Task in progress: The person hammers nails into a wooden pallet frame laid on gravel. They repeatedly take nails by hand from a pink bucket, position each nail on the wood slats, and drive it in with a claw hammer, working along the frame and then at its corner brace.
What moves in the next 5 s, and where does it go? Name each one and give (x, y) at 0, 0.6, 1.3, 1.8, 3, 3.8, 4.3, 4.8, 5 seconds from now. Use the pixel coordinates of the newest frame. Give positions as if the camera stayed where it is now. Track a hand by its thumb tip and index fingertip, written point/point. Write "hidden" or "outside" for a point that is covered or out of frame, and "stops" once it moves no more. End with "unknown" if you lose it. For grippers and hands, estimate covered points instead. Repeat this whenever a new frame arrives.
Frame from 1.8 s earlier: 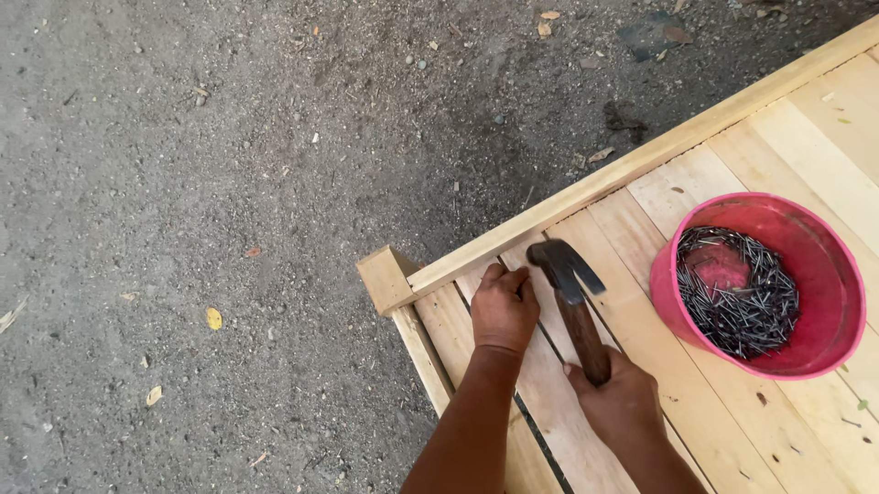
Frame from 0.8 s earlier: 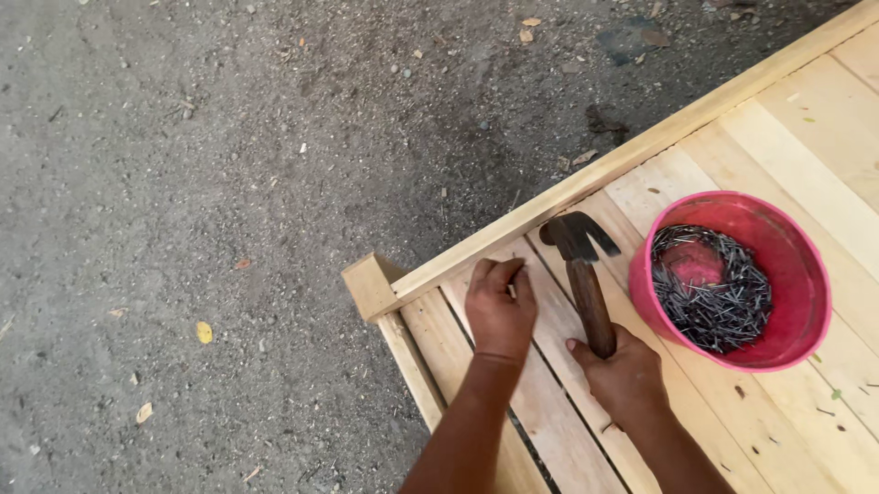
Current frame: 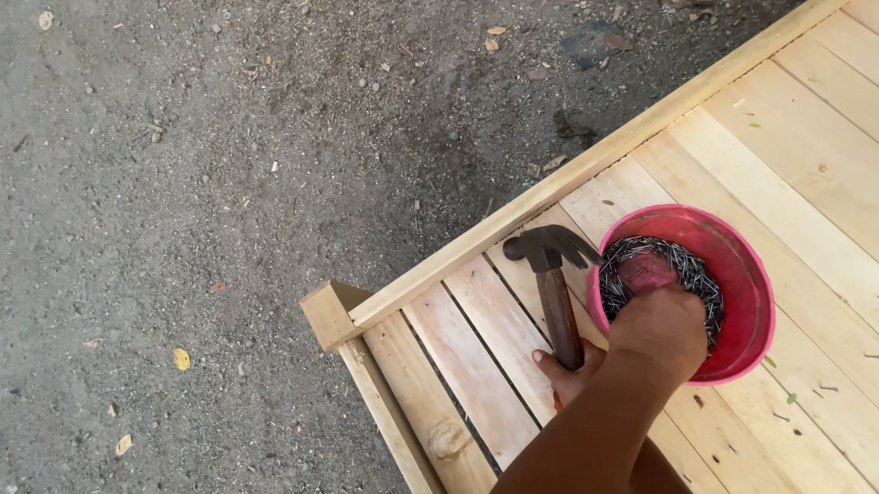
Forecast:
claw hammer with wooden handle: (552, 288) (554, 288) (567, 290) (627, 292) (608, 285) (569, 287) (581, 284) (573, 282) (570, 287)
pink bucket of nails: (681, 294) (681, 294) (681, 294) (721, 274) (742, 265) stops
small steel nail: hidden hidden (654, 253) (519, 299) (508, 241) stops
left hand: (686, 327)/(688, 324) (681, 300)/(689, 253) (658, 263)/(666, 246) (524, 307)/(522, 283) (508, 247)/(507, 245) (510, 250)/(512, 246) (511, 267)/(504, 253) (516, 278)/(517, 282) (516, 281)/(518, 281)
right hand: (534, 353)/(556, 360) (536, 350)/(555, 356) (568, 375)/(583, 368) (614, 351)/(636, 375) (590, 350)/(608, 366) (560, 354)/(583, 356) (561, 349)/(581, 360) (556, 349)/(577, 360) (549, 350)/(568, 364)

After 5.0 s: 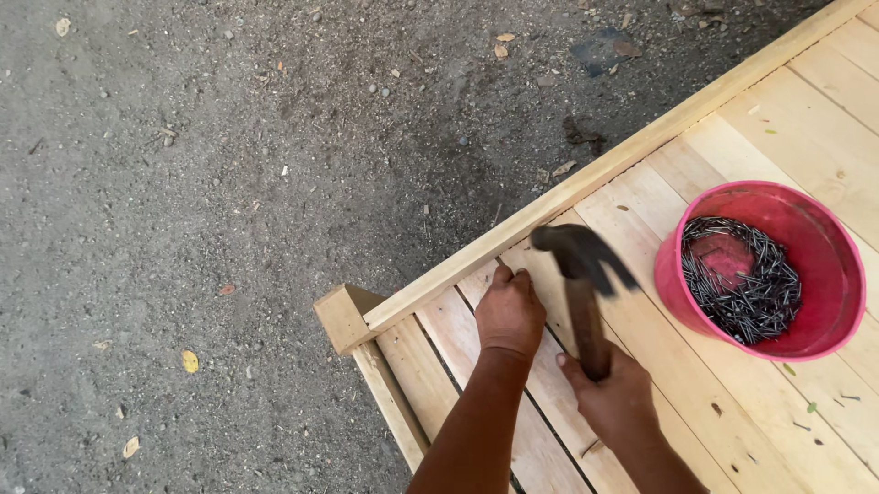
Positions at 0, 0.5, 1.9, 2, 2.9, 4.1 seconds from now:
claw hammer with wooden handle: (581, 292) (576, 288) (614, 280) (615, 243) (597, 279) (649, 276)
left hand: (527, 286)/(529, 286) (527, 283)/(528, 283) (582, 276)/(587, 269) (663, 297)/(679, 276) (724, 303)/(731, 300) (758, 302)/(781, 291)
right hand: (560, 356)/(579, 371) (560, 356)/(578, 368) (596, 339)/(611, 346) (597, 333)/(609, 340) (582, 347)/(591, 349) (674, 364)/(692, 337)

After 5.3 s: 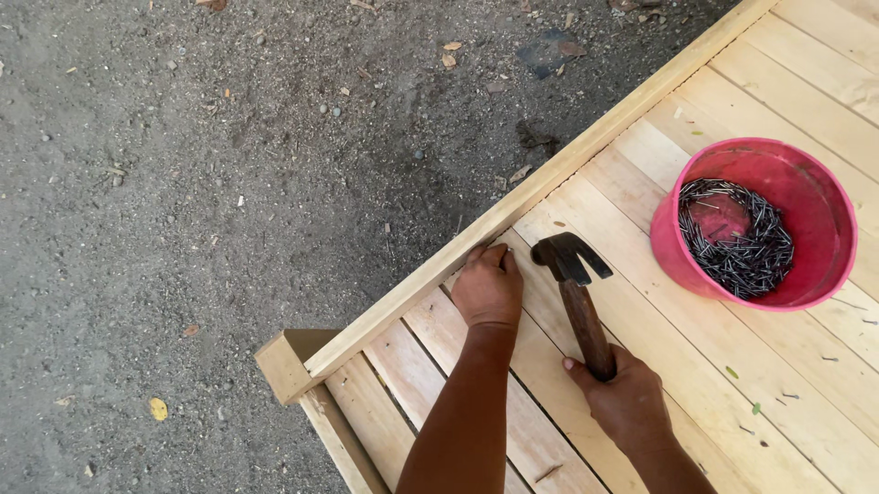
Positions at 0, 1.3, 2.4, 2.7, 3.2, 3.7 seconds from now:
claw hammer with wooden handle: (577, 299) (569, 289) (551, 300) (560, 304) (570, 323) (557, 311)
left hand: (508, 252)/(505, 249) (502, 257)/(500, 255) (501, 273)/(505, 268) stops
right hand: (565, 362)/(588, 370) (552, 353)/(574, 365) (548, 360)/(573, 363) (547, 357)/(566, 353) (565, 390)/(587, 387) (556, 374)/(576, 370)

